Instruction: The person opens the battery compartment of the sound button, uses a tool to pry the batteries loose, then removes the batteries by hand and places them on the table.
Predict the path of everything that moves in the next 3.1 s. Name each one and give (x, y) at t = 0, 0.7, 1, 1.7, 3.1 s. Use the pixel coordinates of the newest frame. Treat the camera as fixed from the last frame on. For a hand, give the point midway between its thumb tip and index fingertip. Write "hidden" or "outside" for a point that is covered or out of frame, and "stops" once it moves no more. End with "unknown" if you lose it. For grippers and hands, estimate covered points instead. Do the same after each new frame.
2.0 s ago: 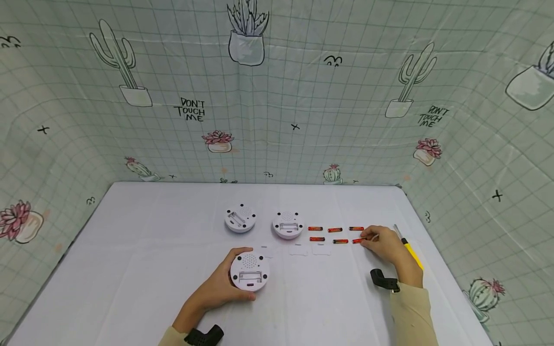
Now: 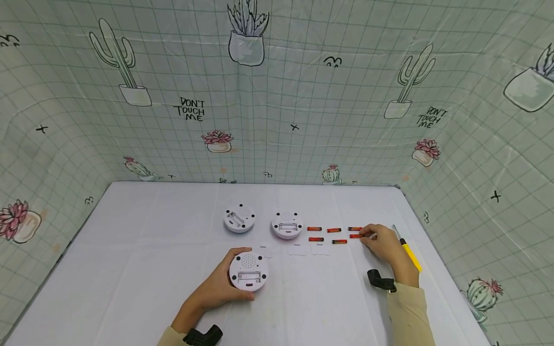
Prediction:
round white sound button: (248, 271) (248, 271) (248, 271) (234, 265) (192, 222)
left hand: (256, 269) (255, 269) (254, 270) (238, 261) (192, 223)
right hand: (361, 237) (363, 227) (339, 227) (244, 261) (204, 219)

